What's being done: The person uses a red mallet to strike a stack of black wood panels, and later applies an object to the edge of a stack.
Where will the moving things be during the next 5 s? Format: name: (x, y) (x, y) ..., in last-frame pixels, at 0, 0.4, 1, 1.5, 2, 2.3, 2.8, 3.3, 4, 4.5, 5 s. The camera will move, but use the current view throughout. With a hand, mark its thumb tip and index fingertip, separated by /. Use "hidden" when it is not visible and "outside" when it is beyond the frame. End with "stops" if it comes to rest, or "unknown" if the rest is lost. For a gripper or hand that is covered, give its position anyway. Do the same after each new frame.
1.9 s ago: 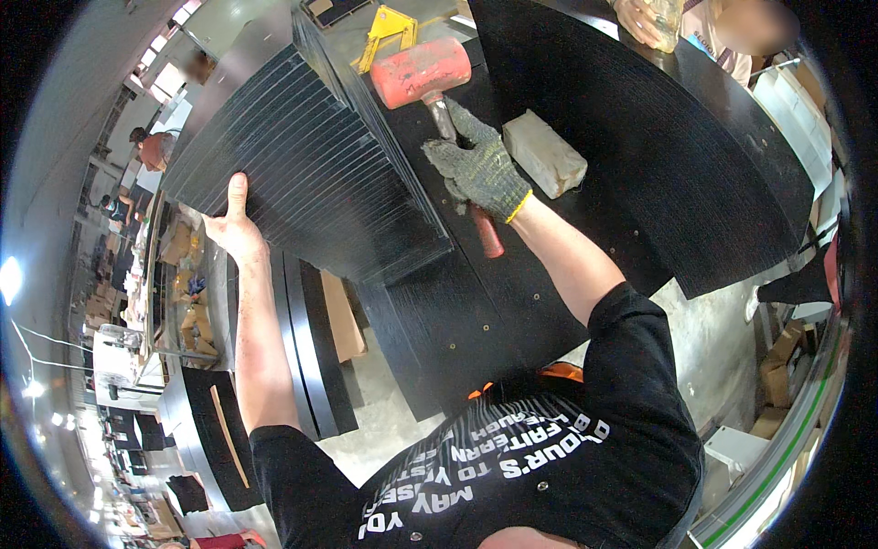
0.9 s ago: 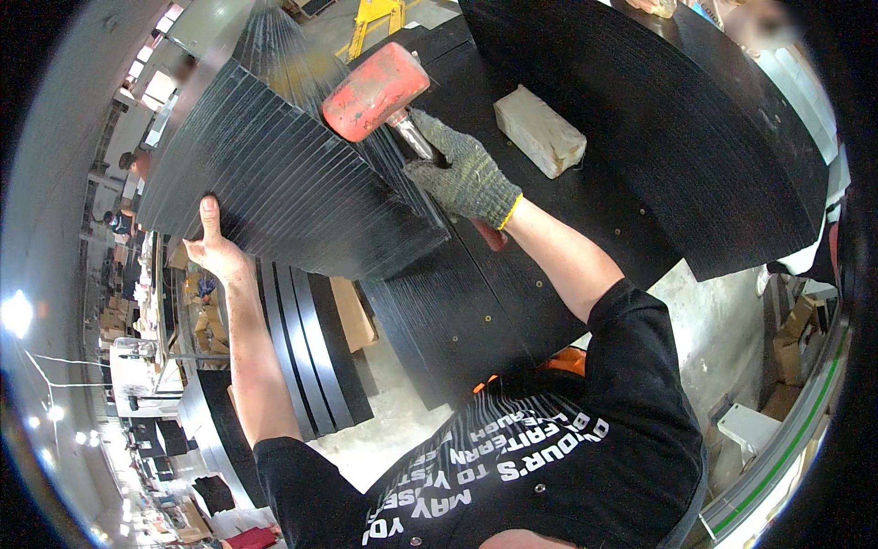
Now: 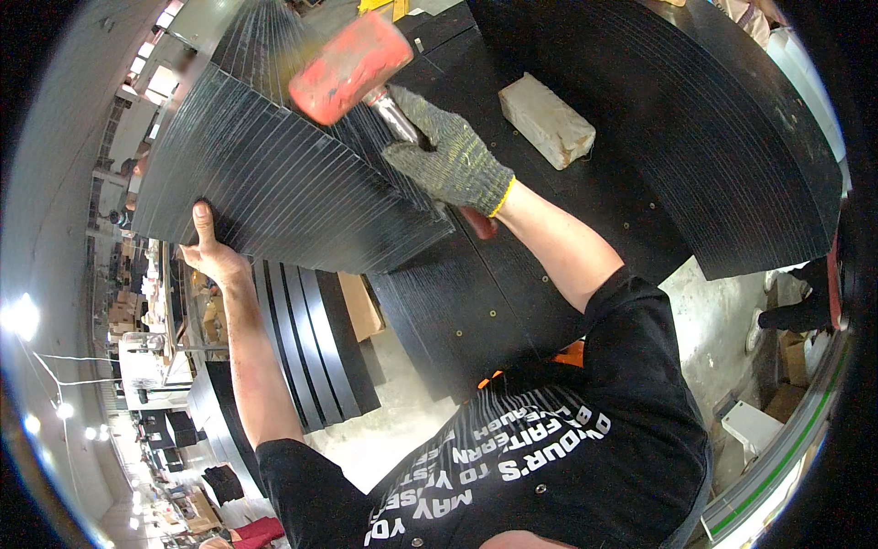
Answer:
red rubber mallet: (355, 74) (379, 107) (381, 112) (422, 107) (415, 140) (427, 147) (427, 160) (421, 151) (405, 132) (459, 143) (489, 176)
left hand: (200, 203)/(186, 200) (198, 206)/(188, 201) (196, 208)/(188, 201) (196, 208)/(187, 206) (193, 209)/(192, 205) (193, 211)/(189, 207) (192, 210)/(192, 210) (201, 208)/(186, 205) (203, 208)/(184, 207) (193, 210)/(193, 206) (275, 256)/(256, 247)
right hand: (393, 156)/(392, 97) (416, 169)/(413, 118) (420, 178)/(416, 125) (432, 187)/(433, 140) (440, 207)/(439, 162) (443, 212)/(446, 169) (445, 220)/(445, 182) (448, 213)/(443, 168) (431, 202)/(429, 151) (467, 207)/(468, 171) (494, 227)/(500, 201)

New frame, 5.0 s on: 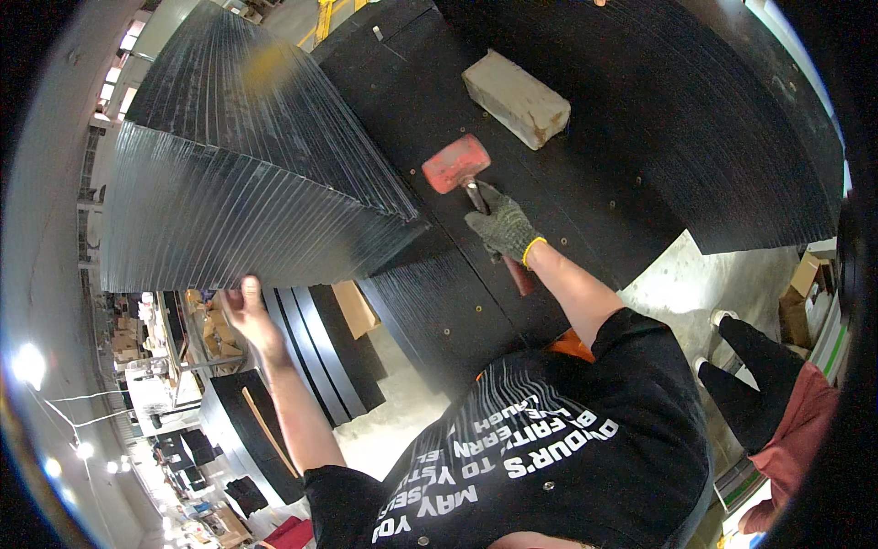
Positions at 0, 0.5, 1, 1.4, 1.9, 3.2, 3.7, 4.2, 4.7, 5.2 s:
red rubber mallet: (460, 167) (456, 172) (402, 137) (391, 172) (478, 185) (401, 173) (418, 149) (405, 178) (441, 151) (407, 183)
left hand: (251, 282)/(233, 273) (300, 271)/(290, 263) (295, 268)/(288, 266) (292, 270)/(285, 266) (292, 272)/(287, 270) (277, 274)/(285, 280) stops
right hand: (470, 222)/(474, 192) (468, 221)/(472, 188) (414, 212)/(416, 168) (427, 225)/(429, 184) (491, 233)/(497, 204) (427, 219)/(424, 193) (427, 219)/(428, 187) (432, 220)/(433, 189) (443, 212)/(443, 185) (433, 221)/(426, 191)

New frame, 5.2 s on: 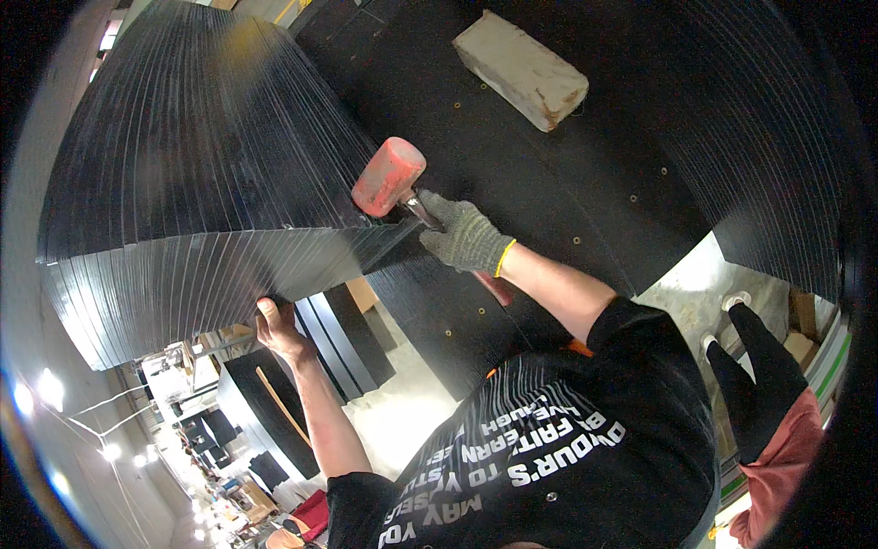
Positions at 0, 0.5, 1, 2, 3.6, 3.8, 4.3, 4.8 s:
red rubber mallet: (392, 181) (434, 141) (423, 183) (419, 188) (481, 145) stops
left hand: (260, 302)/(272, 295) (260, 302)/(269, 289) (261, 301)/(270, 292) (266, 302)/(269, 289) (288, 278)/(307, 261) (288, 280)/(307, 262) (290, 278)/(308, 262) (293, 269)/(308, 252)
right hand: (425, 226)/(415, 188) (447, 203)/(445, 173) (454, 220)/(446, 193) (454, 230)/(450, 207) (419, 255)/(406, 193) (418, 256)/(407, 193) (418, 256)/(402, 197) (410, 250)/(397, 186)

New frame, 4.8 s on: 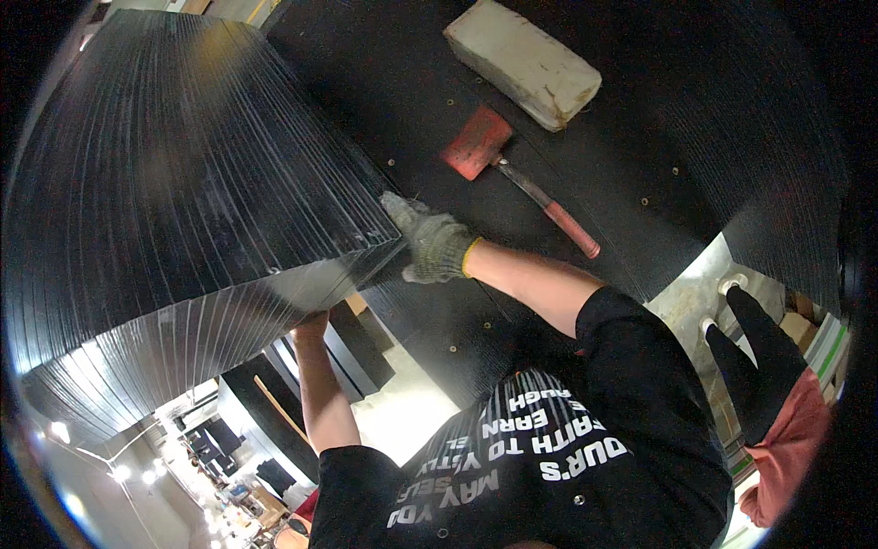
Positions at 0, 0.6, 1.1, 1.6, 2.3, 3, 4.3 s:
red rubber mallet: (481, 145) (481, 145) (481, 145) (481, 145) (457, 143) (428, 185) (441, 186)
left hand: (282, 289)/(297, 268) (280, 301)/(297, 274) (282, 286)/(298, 261) (324, 315)/(315, 293) (320, 295)/(314, 284) (319, 296)/(317, 284) (319, 297)/(320, 292)
right hand: (407, 264)/(389, 195) (384, 248)/(382, 210) (412, 270)/(397, 209) (438, 262)/(428, 202) (475, 198)/(467, 177) (449, 245)/(443, 197) (460, 246)/(452, 219)

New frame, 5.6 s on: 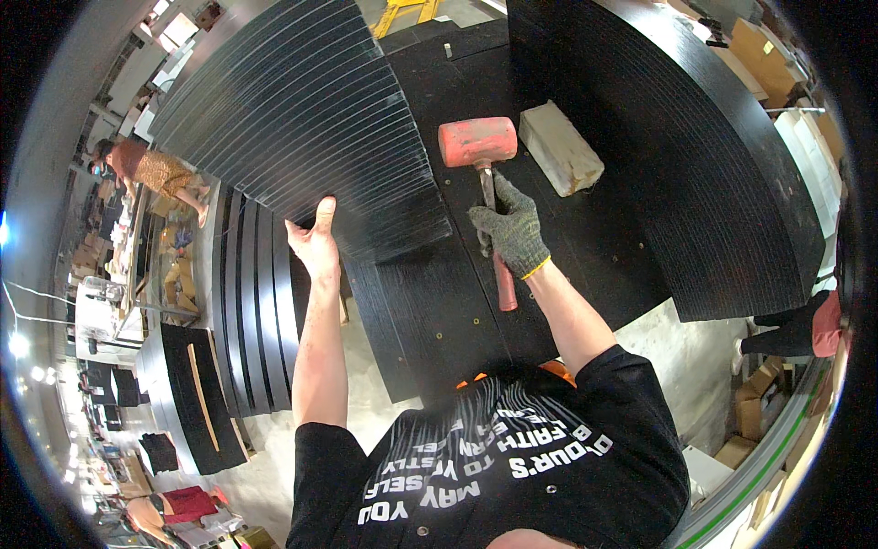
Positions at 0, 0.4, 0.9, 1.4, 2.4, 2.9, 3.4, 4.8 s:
red rubber mallet: (479, 147) (471, 148) (467, 135) (467, 147) (467, 104) (466, 97) (466, 70) (453, 146)
right hand: (476, 217)/(484, 177) (478, 216)/(485, 180) (478, 209)/(482, 166) (480, 216)/(481, 177) (473, 184)/(480, 134) (471, 182)/(476, 129) (468, 162)/(472, 105) (465, 211)/(470, 172)

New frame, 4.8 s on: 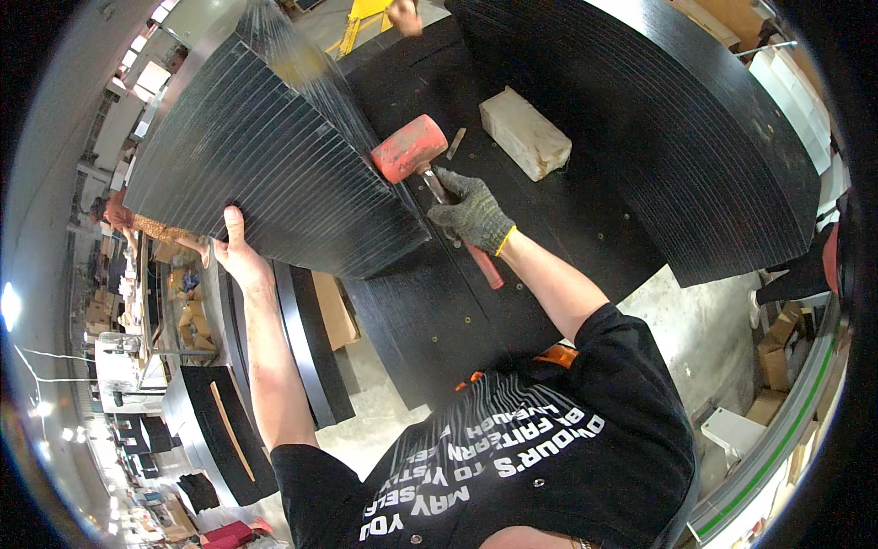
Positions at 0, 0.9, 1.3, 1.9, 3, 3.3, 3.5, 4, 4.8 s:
red rubber mallet: (413, 152) (418, 163) (437, 163) (422, 177) (444, 178) (442, 185) (434, 196) (432, 172) (434, 180)
left hand: (229, 208)/(222, 206) (231, 208)/(225, 206) (229, 210)/(223, 205) (309, 249)/(297, 236) (299, 253)/(292, 246) (298, 253)/(293, 259) (297, 254)/(292, 252) (302, 255)/(296, 246) (302, 255)/(292, 245)
right hand: (432, 215)/(433, 175) (436, 225)/(439, 185) (446, 221)/(448, 187) (446, 234)/(443, 194) (448, 230)/(451, 203) (450, 237)/(449, 210) (450, 237)/(449, 200) (441, 225)/(446, 191) (444, 233)/(448, 201)

